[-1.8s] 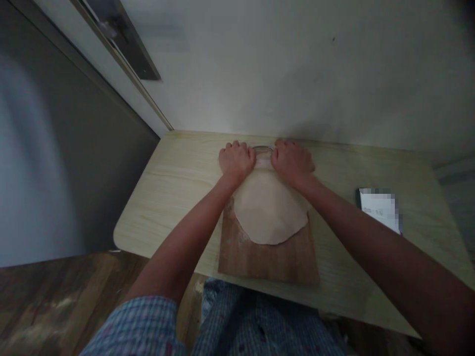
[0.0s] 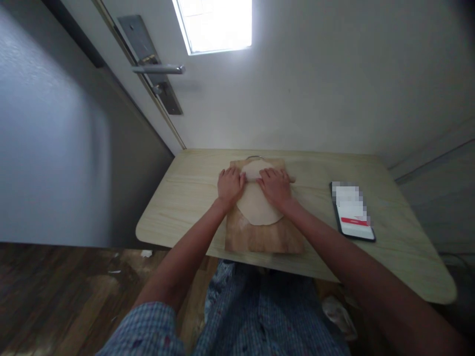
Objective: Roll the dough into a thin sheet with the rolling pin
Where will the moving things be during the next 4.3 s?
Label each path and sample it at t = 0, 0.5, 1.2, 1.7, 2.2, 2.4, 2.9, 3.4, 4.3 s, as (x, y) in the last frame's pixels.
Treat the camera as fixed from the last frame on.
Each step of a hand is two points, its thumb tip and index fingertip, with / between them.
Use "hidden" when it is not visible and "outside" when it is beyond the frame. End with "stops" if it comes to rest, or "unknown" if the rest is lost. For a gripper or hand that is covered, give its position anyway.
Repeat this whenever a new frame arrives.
wooden rolling pin: (255, 176) (275, 170) (285, 186) (286, 186) (308, 178) (316, 179) (306, 181) (270, 185) (264, 200)
flat sheet of dough: (260, 193) (260, 193) (260, 193) (261, 193) (252, 158) (273, 141) (264, 197) stops
left hand: (244, 174)/(242, 173) (233, 175)/(237, 179) (243, 172)/(241, 171) (250, 186)/(255, 181) (256, 148)/(256, 150) (262, 163)/(265, 166) (275, 208)/(273, 188) (273, 220)/(269, 198) (237, 184)/(234, 177)
right hand: (259, 180)/(260, 174) (279, 181)/(280, 182) (285, 189)/(285, 195) (286, 189)/(286, 195) (311, 185)/(307, 189) (318, 185)/(314, 189) (309, 190)/(306, 192) (277, 195)/(276, 187) (285, 185)/(288, 176)

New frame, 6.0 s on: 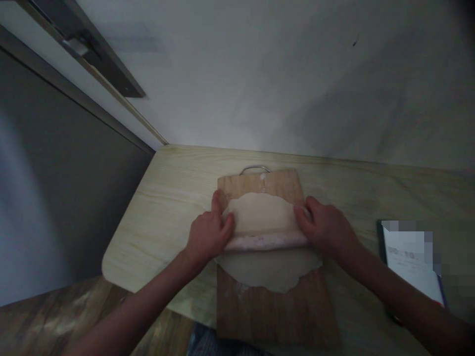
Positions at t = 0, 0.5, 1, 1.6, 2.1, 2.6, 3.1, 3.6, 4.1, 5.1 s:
wooden rolling pin: (266, 241) (266, 234) (271, 249) (267, 227) (269, 227) (273, 246) (272, 223) (270, 204) (269, 214) (271, 212)
left hand: (229, 216)/(216, 196) (228, 211)/(217, 198) (229, 239)/(219, 215) (228, 198)/(227, 195) (234, 208)/(233, 206) (242, 245)/(238, 220) (243, 208)/(242, 192) (243, 176)/(240, 172) (242, 197)/(240, 189) (244, 194)/(243, 182)
right hand: (297, 211)/(302, 216) (303, 205)/(302, 210) (313, 228)/(310, 208) (302, 196)/(302, 179) (303, 199)/(301, 197) (305, 232)/(304, 210) (299, 205)/(297, 188) (295, 175)/(295, 172) (294, 196)/(295, 192) (295, 195)/(292, 178)

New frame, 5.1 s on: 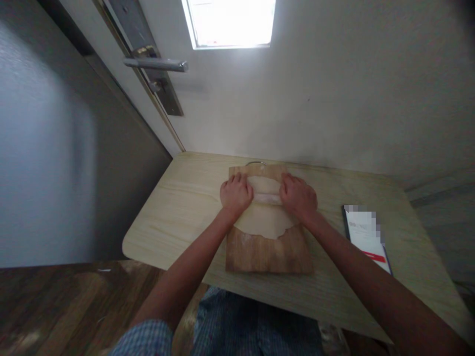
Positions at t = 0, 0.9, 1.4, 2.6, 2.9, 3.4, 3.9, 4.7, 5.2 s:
wooden rolling pin: (267, 199) (265, 193) (264, 201) (266, 182) (266, 181) (265, 178) (265, 179) (262, 191) (263, 184)
left hand: (248, 184)/(247, 177) (247, 177)/(245, 177) (247, 193)/(244, 182) (251, 162)/(248, 166) (251, 159)/(249, 163) (252, 152)/(249, 158) (252, 157)/(248, 164) (251, 184)/(239, 174) (251, 171)/(246, 165)
right hand: (284, 185)/(282, 175) (281, 179)/(280, 181) (280, 196)/(279, 188) (278, 163)/(279, 166) (277, 160)/(279, 163) (276, 155)/(277, 159) (272, 159)/(275, 165) (271, 190)/(270, 184) (272, 175)/(273, 173)

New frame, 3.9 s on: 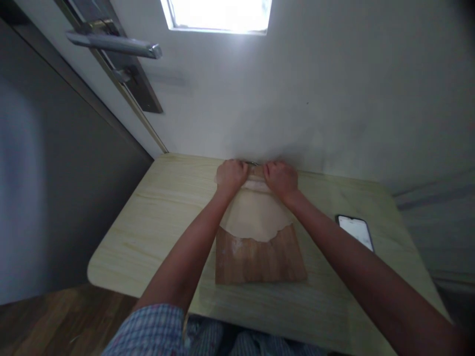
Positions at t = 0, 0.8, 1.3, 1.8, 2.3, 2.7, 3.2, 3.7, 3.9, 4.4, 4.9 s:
wooden rolling pin: (257, 186) (254, 200) (255, 192) (255, 186) (255, 180) (255, 177) (255, 175) (255, 177) (254, 183) (255, 195) (254, 187)
left hand: (243, 162)/(238, 168) (242, 193)/(229, 182) (242, 178)/(237, 170) (244, 167)/(238, 172) (242, 158)/(236, 166) (241, 151)/(236, 162) (243, 143)/(237, 155) (241, 156)/(237, 163) (242, 169)/(238, 172) (244, 189)/(232, 175) (244, 178)/(236, 166)
right hand: (265, 165)/(268, 170) (264, 200)/(262, 192) (265, 183)/(265, 180) (266, 171)/(264, 173) (263, 163)/(264, 165) (262, 156)/(264, 160) (257, 152)/(260, 157) (259, 159)/(261, 165) (258, 171)/(259, 175) (256, 191)/(255, 182) (256, 180)/(256, 175)

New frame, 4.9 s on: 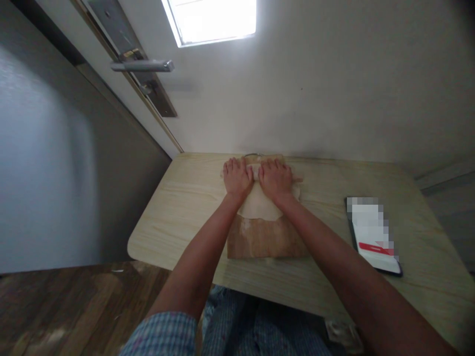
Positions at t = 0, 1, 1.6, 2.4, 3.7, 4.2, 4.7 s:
wooden rolling pin: (260, 176) (262, 166) (262, 162) (263, 167) (260, 173) (258, 166) (259, 161)
left hand: (250, 168)/(243, 158) (249, 152)/(247, 156) (250, 145)/(248, 152) (250, 155)/(246, 157) (252, 169)/(246, 158) (252, 156)/(247, 161) (254, 148)/(248, 154)
right hand: (261, 169)/(262, 165) (261, 150)/(265, 156) (259, 143)/(264, 150) (260, 154)/(262, 160) (255, 172)/(253, 161) (255, 157)/(256, 157) (256, 148)/(258, 154)

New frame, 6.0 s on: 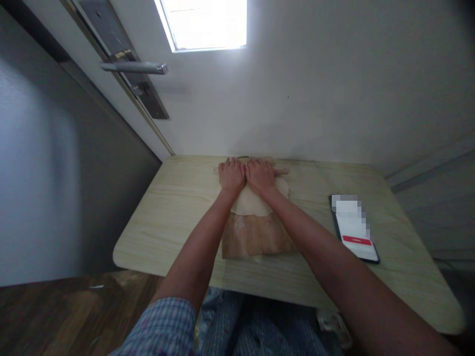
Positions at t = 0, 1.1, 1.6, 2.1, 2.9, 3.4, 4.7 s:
right hand: (247, 166)/(247, 165) (246, 154)/(246, 158) (249, 161)/(247, 163) (247, 164)/(245, 165) (249, 165)/(249, 166) (248, 170)/(247, 167) (248, 166)/(250, 166)

